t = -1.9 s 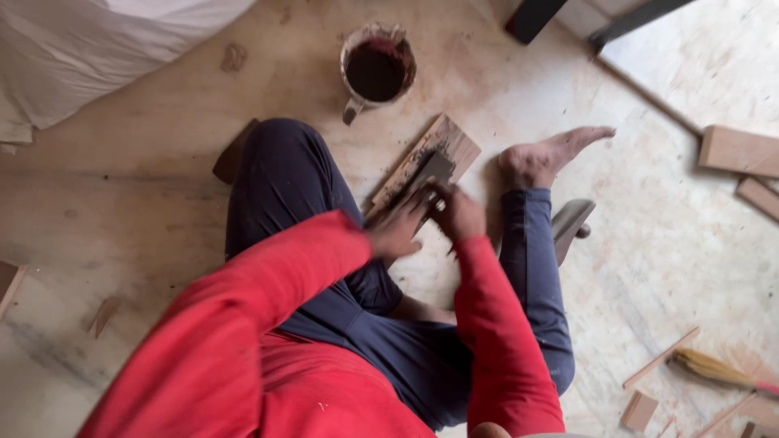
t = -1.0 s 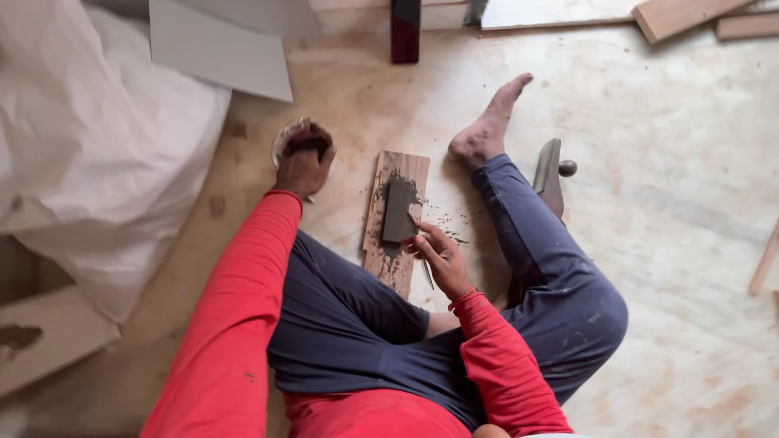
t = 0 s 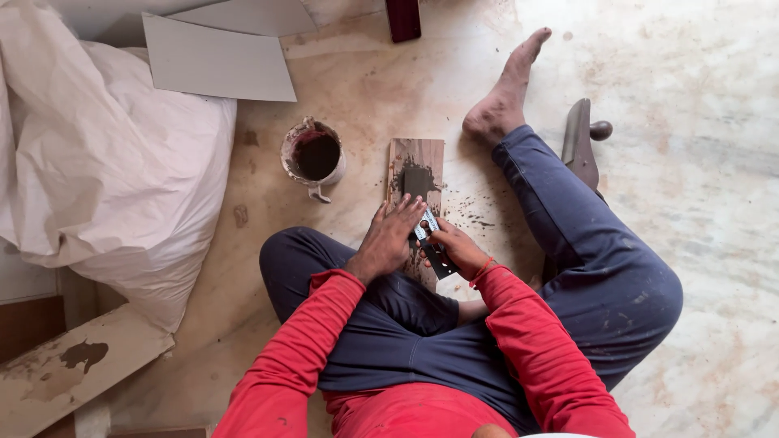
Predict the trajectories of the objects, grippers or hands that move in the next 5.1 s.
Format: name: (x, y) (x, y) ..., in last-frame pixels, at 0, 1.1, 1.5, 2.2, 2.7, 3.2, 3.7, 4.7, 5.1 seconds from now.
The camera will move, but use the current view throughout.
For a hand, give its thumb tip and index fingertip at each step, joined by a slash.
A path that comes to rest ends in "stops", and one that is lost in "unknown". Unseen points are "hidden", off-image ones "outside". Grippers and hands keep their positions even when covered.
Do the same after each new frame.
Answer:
slotted steel plane blade: (433, 243) (423, 222) (424, 222) (430, 221) (432, 193) (437, 194) (441, 200) (443, 227) (443, 218)
left hand: (403, 237)/(423, 203) (395, 204)/(403, 188) (395, 206)/(402, 186) (399, 217)/(403, 194) (420, 224)/(417, 181) (429, 233)/(414, 189) (426, 245)/(411, 195) (421, 262)/(414, 222) (417, 255)/(413, 210)
right hand: (430, 237)/(420, 225) (422, 236)/(424, 202) (420, 237)/(424, 201) (433, 239)/(419, 210) (444, 198)/(419, 173) (442, 205)/(416, 182) (438, 216)/(419, 190) (431, 239)/(416, 210) (433, 228)/(418, 199)

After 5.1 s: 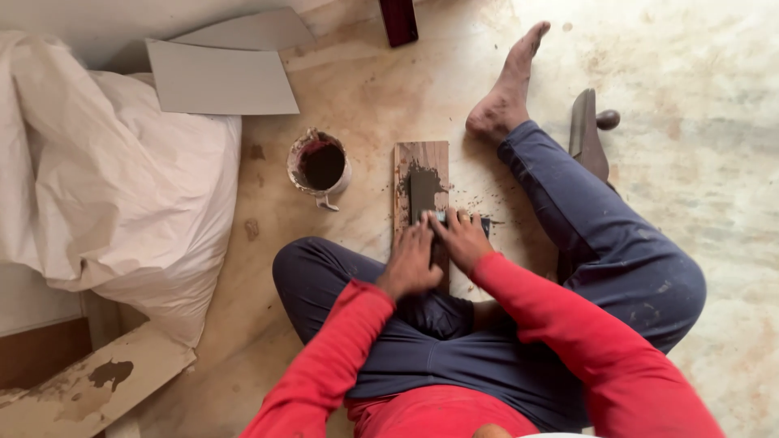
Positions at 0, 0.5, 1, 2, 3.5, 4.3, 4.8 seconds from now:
slotted steel plane blade: (456, 223) (457, 197) (459, 190) (463, 181) (456, 197) (447, 199) (438, 191)
left hand: (432, 261)/(425, 215) (433, 241)/(429, 201) (435, 230)/(431, 192) (437, 219)/(433, 178) (432, 236)/(426, 191) (428, 237)/(418, 198) (429, 234)/(424, 200)
right hand: (447, 233)/(430, 204) (444, 219)/(433, 187) (446, 211)/(437, 178) (449, 196)/(441, 167) (443, 212)/(432, 185) (437, 220)/(422, 190) (439, 212)/(423, 187)

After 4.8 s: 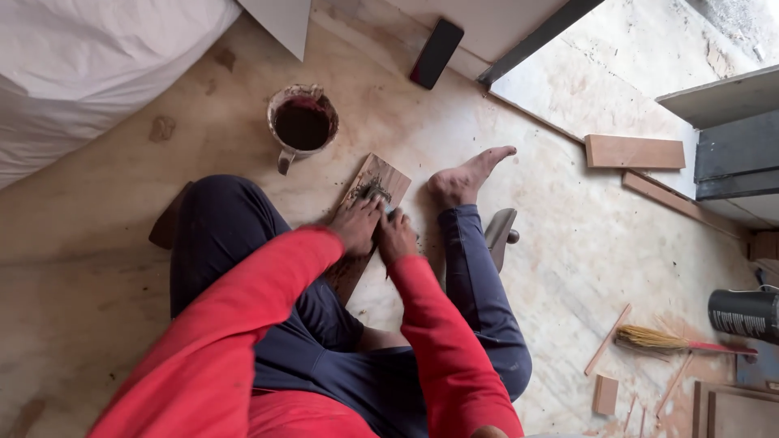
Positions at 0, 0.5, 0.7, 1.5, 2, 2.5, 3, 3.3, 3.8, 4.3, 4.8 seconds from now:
slotted steel plane blade: (392, 215) (398, 203) (379, 249) (399, 216) (400, 224) (395, 228) (382, 241) (386, 226) (393, 217) (401, 215) (400, 213)
left hand: (365, 246)/(374, 215) (374, 241)/(377, 210) (354, 288)/(357, 251) (380, 250)/(376, 225) (385, 262)/(379, 233) (375, 261)/(373, 239) (362, 273)/(362, 238) (364, 261)/(367, 228) (368, 252)/(369, 230) (383, 248)/(380, 223) (377, 237)/(378, 221)
right hand: (381, 233)/(381, 204) (387, 224)/(386, 192) (376, 260)/(369, 229) (395, 228)/(387, 199) (396, 238)/(391, 208) (388, 244)/(385, 214) (379, 252)/(369, 222) (380, 244)/(375, 210) (385, 235)/(381, 204) (396, 233)/(391, 202) (396, 229)/(390, 197)

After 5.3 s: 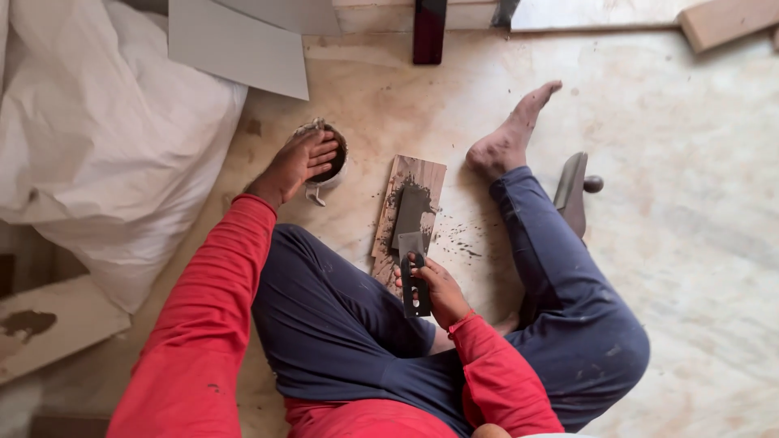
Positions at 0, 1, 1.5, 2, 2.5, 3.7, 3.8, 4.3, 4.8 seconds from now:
slotted steel plane blade: (414, 274) (414, 271) (413, 271) (421, 266) (425, 265) (430, 270) (428, 273) (421, 256) (430, 264)
left hand: (317, 132)/(333, 135) (322, 143)/(328, 147) (332, 165)/(335, 157) (396, 262)/(420, 243) (408, 290)/(434, 256) (395, 267)/(420, 229) (395, 264)/(417, 227) (390, 236)/(402, 222) (408, 241)/(397, 212)
right hand: (416, 269)/(407, 255) (414, 270)/(405, 254) (415, 268)/(407, 253) (430, 261)/(413, 246) (441, 245)/(422, 258) (440, 255)/(425, 263) (435, 262)/(427, 256) (428, 268)/(427, 251) (435, 264)/(433, 246)

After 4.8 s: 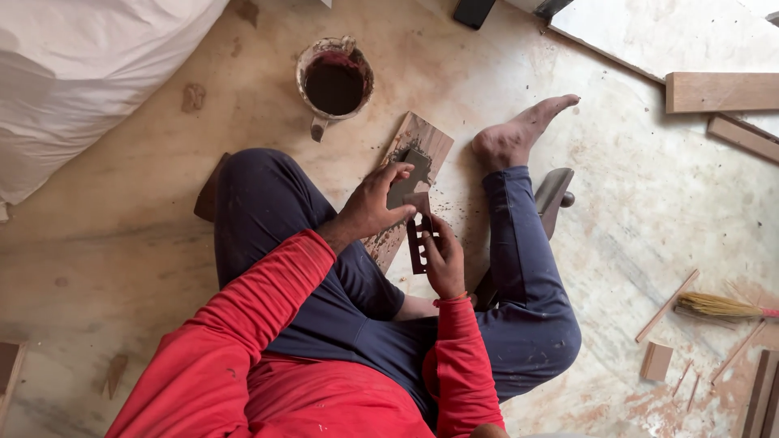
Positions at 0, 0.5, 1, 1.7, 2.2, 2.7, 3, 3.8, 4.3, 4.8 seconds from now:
slotted steel plane blade: (420, 232) (423, 228) (423, 226) (417, 209) (429, 192) (417, 195) (419, 193) (428, 189) (425, 200) (423, 211)
left hand: (411, 205)/(411, 171) (409, 207)/(411, 188) (406, 199)/(412, 189) (392, 242)/(408, 213) (408, 234)/(423, 193) (417, 249)/(413, 200) (414, 240)/(413, 192) (429, 235)/(417, 188) (428, 249)/(419, 201) (417, 263)/(416, 210)
right hand: (426, 234)/(427, 215) (405, 239)/(431, 205) (403, 237)/(428, 206) (405, 217)/(404, 188) (420, 192)/(414, 169) (412, 200)/(403, 177) (411, 196)/(406, 175) (419, 194)/(412, 171) (417, 207)/(411, 185) (418, 214)/(411, 191)

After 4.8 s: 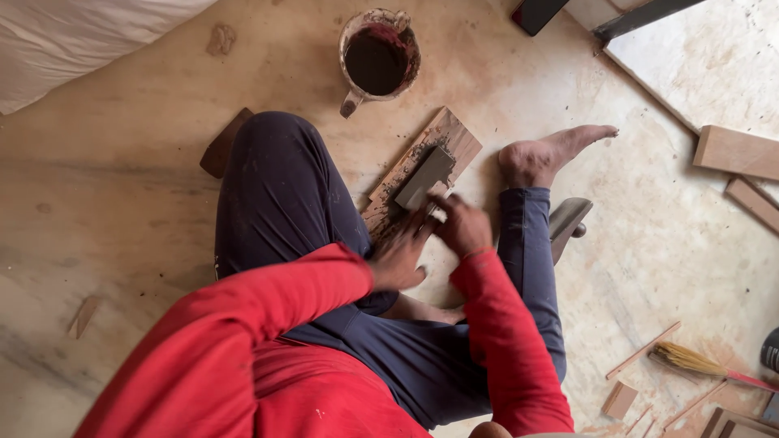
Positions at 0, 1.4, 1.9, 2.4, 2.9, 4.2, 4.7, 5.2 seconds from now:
slotted steel plane blade: (439, 213) (418, 222) (426, 210) (436, 204) (445, 200) (453, 202) (446, 218) (445, 221)
left hand: (421, 263)/(433, 210) (414, 202)/(409, 185) (404, 230)/(417, 198) (400, 214)/(430, 178) (402, 217)/(432, 176) (405, 221)/(436, 177) (393, 236)/(425, 194) (404, 249)/(424, 195)
right hand: (434, 215)/(432, 190) (407, 234)/(422, 202) (421, 231)/(418, 200) (439, 217)/(430, 188) (444, 220)/(434, 180) (443, 213)/(440, 179) (433, 224)/(435, 191) (424, 228)/(429, 194)

